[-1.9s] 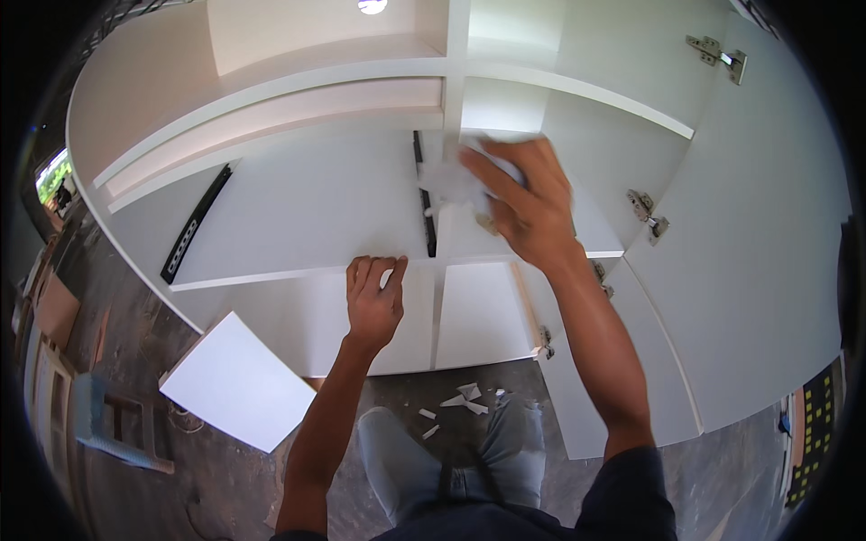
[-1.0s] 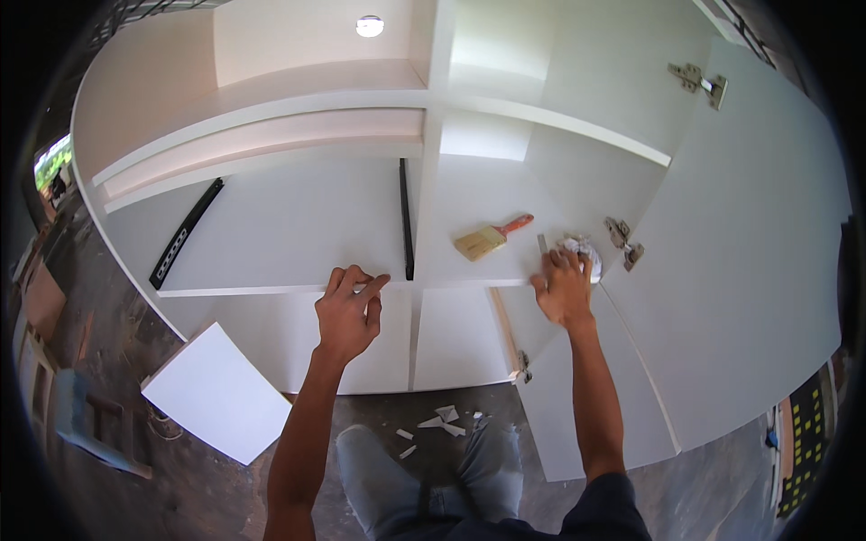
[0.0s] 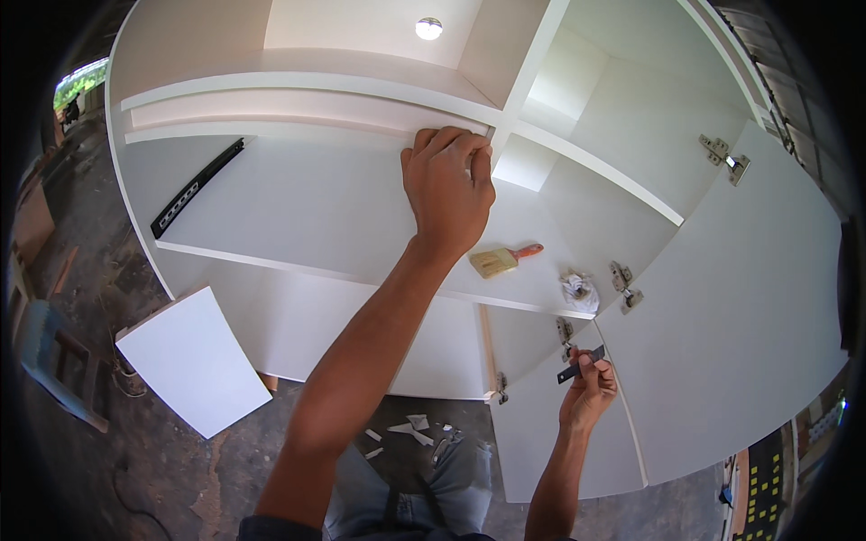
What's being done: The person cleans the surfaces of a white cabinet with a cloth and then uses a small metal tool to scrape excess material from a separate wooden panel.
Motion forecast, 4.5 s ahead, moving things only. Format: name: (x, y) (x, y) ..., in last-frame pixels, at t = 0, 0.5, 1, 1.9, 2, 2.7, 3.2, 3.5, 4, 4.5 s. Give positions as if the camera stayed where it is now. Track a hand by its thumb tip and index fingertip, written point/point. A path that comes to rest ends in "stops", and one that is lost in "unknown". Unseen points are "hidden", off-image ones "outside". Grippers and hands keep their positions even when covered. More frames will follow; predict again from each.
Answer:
small flat metal scraper blade: (580, 364) (546, 385) (531, 412) (505, 428) (500, 431) (454, 450) (460, 448) (459, 442) (428, 265) (442, 222)
left hand: (484, 153)/(485, 147) (484, 180)/(485, 176) (488, 154)/(487, 148) (491, 159)/(489, 134) (492, 164)/(490, 136) (476, 169)/(468, 140) (428, 276)/(421, 238) (440, 238)/(435, 201) (462, 40)/(444, 3) (459, 45)/(430, 10)
right hand: (585, 360)/(590, 363) (551, 380)/(558, 385) (532, 408)/(541, 413) (507, 423)/(518, 422) (505, 423)/(517, 422) (453, 450)/(461, 450) (453, 461)/(453, 458) (463, 439)/(462, 431) (440, 260)/(435, 256) (459, 218)/(448, 220)

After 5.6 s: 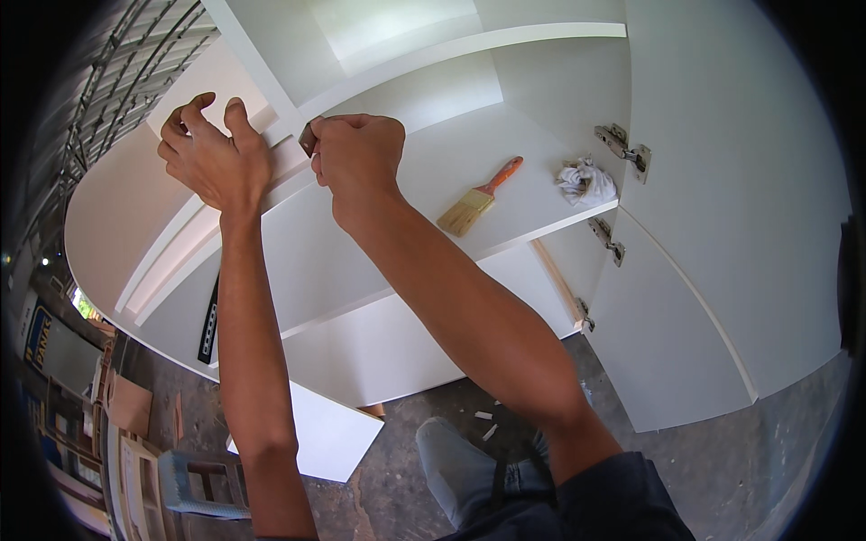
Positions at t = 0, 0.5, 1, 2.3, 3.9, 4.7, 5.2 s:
small flat metal scraper blade: (307, 139) (309, 138) (326, 125) (333, 122) (539, 426) (591, 434) (598, 443)
left hand: (237, 99)/(210, 96) (234, 104)/(216, 95) (236, 108)/(215, 96) (248, 105)/(225, 88) (504, 43)/(500, 35) (621, 45)/(613, 49) (643, 87)/(640, 71)
right hand: (317, 123)/(315, 133) (323, 129)/(316, 139) (338, 112)/(334, 118) (341, 107)/(338, 111) (541, 425)/(541, 420) (594, 432)/(592, 428) (600, 435)/(599, 429)

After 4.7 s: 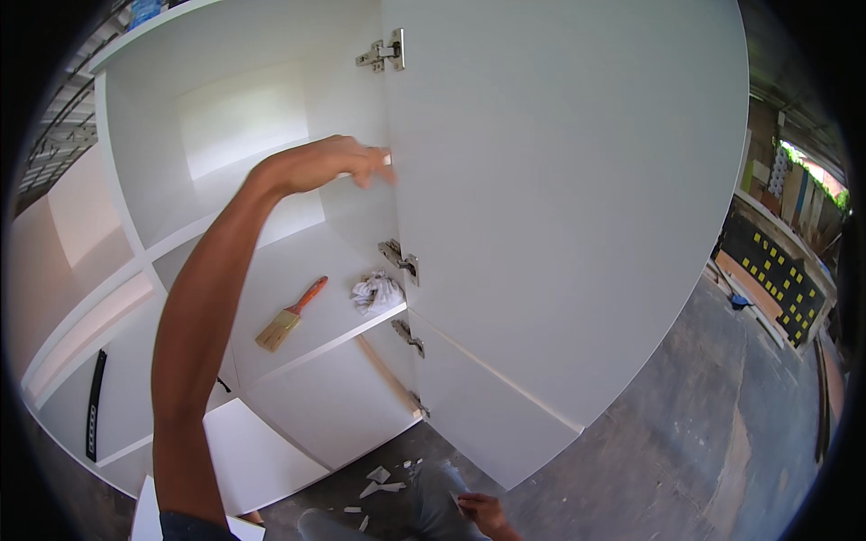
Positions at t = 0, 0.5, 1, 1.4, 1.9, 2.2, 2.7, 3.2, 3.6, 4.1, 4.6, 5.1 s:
white cloth rag: (377, 292) (377, 292) (387, 297) (291, 321) (338, 326) (273, 379) (365, 525) (340, 529) (332, 520) (348, 489) (381, 521) (539, 392)
small flat metal scraper blade: (460, 503) (468, 509) (481, 505) (487, 508) (475, 504) (474, 502) (359, 500) (343, 513) (318, 515) (288, 512) (97, 396) (132, 370)
left hand: (374, 174)/(382, 173) (383, 210)/(392, 192) (394, 323)/(394, 294) (293, 335)/(307, 311) (339, 342)/(340, 313) (280, 416)/(294, 396) (339, 508)/(357, 512) (320, 517)/(324, 513) (306, 519)/(309, 512) (268, 515)/(276, 502) (98, 402)/(96, 396) (131, 371)/(131, 368)
right hand: (462, 501)/(460, 497) (466, 501)/(464, 497) (479, 497)/(478, 492) (482, 499)/(481, 493) (471, 496)/(470, 491) (473, 494)/(472, 488) (371, 508)/(369, 498) (352, 513)/(348, 505) (339, 532)/(331, 505) (355, 488)/(349, 476) (376, 509)/(372, 507) (513, 408)/(509, 382)

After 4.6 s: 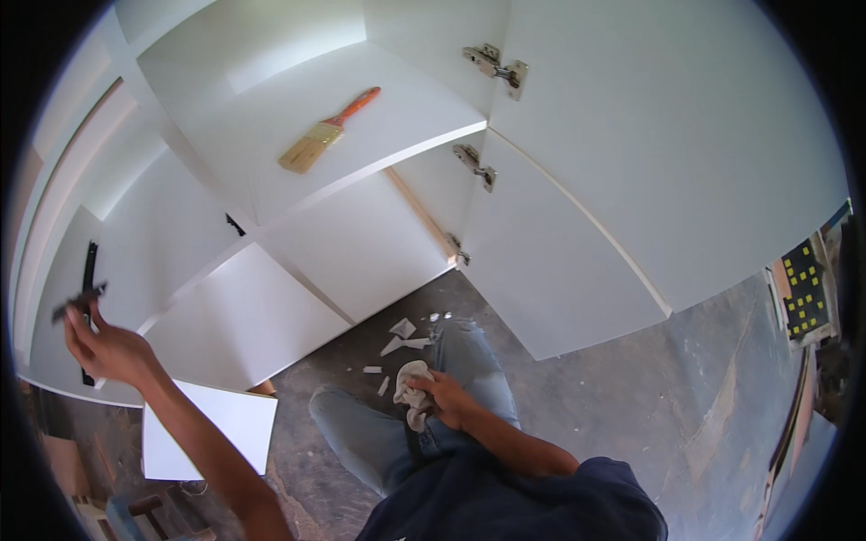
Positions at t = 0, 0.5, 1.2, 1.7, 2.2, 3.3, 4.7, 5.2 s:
white cloth rag: (414, 390) (624, 263) (711, 340) (657, 390) (516, 126) (625, 310) (626, 326) (600, 351)
small flat metal scraper blade: (80, 302) (124, 248) (133, 253) (141, 246) (144, 244) hidden hidden hidden
large white cabinet door: (670, 135) (670, 135) (670, 135) (722, 202) (334, 13) outside stops
small white cabinet door: (555, 257) (555, 257) (555, 257) (555, 257) (555, 257) (548, 249) (556, 259) (534, 255)
left hand: (81, 309)/(79, 303) (121, 250)/(122, 246) (125, 252)/(126, 249) (129, 246)/(133, 243) (133, 239)/(141, 239) (119, 251)/(128, 257) (103, 241)/(108, 247) (102, 232)/(112, 239)
right hand: (413, 376)/(406, 373) (591, 273)/(598, 242) (695, 326)/(712, 315) (647, 390)/(650, 364) (511, 154)/(525, 127) (625, 303)/(655, 295) (609, 312)/(634, 315) (585, 324)/(607, 321)

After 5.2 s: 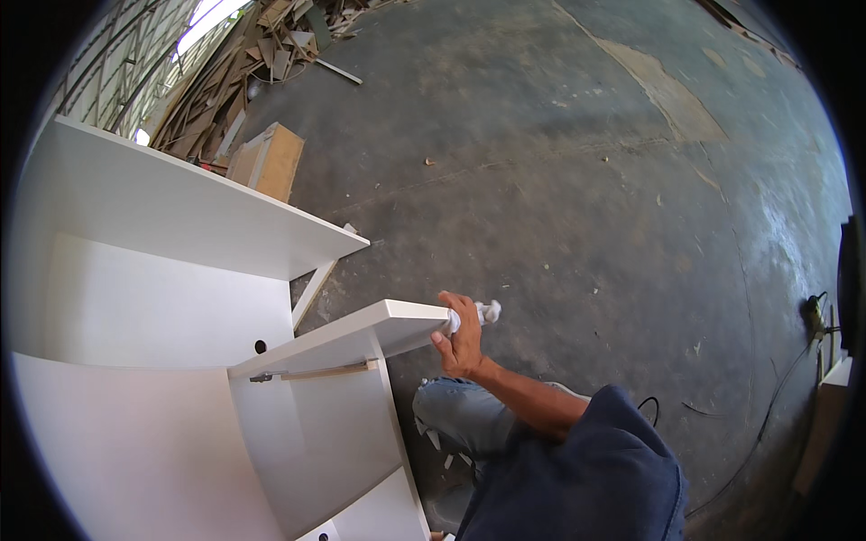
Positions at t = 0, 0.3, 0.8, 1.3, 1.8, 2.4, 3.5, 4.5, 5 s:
white cloth rag: (470, 316) (428, 298) (500, 318) (459, 284) (362, 301) (257, 329) (348, 487) (385, 372) (456, 391)
small white cabinet door: (359, 335) (353, 336) (407, 293) (370, 320) (346, 367) (360, 340) (320, 448) (358, 447) (386, 456)
right hand: (426, 335)/(441, 292) (397, 337)/(404, 286) (495, 316)/(491, 306) (450, 293)/(442, 260) (373, 309)/(342, 285) (272, 338)/(273, 317) (346, 486)/(301, 442) (384, 374)/(383, 364) (453, 393)/(448, 393)

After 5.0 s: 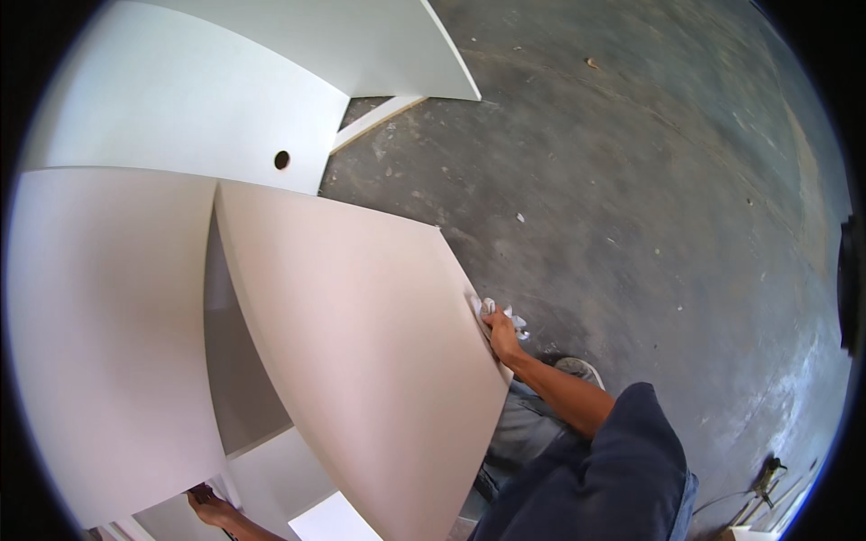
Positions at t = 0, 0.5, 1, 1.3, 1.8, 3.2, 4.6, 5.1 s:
white cloth rag: (490, 312) (403, 434) (448, 408) (352, 471) (275, 312) (271, 180) (252, 439) (425, 482)
large white cabinet door: (115, 338) (115, 338) (115, 338) (115, 338) (115, 338) (115, 338) (87, 296) hidden
small white cabinet door: (372, 345) (378, 342) (361, 353) (365, 334) (382, 339) (434, 322) (348, 456) (348, 456)
left hand: (185, 491)/(190, 484) (179, 482)/(180, 477) (181, 487)/(186, 481) (181, 489)/(186, 482) (185, 489)/(190, 483) (197, 477)/(200, 475) stops
right hand: (486, 314)/(479, 309) (417, 449)/(404, 391) (441, 435)/(440, 391) (373, 533)/(331, 501) (303, 351)/(256, 281) (305, 187)/(299, 170) (213, 416)/(219, 417) (422, 457)/(390, 441)

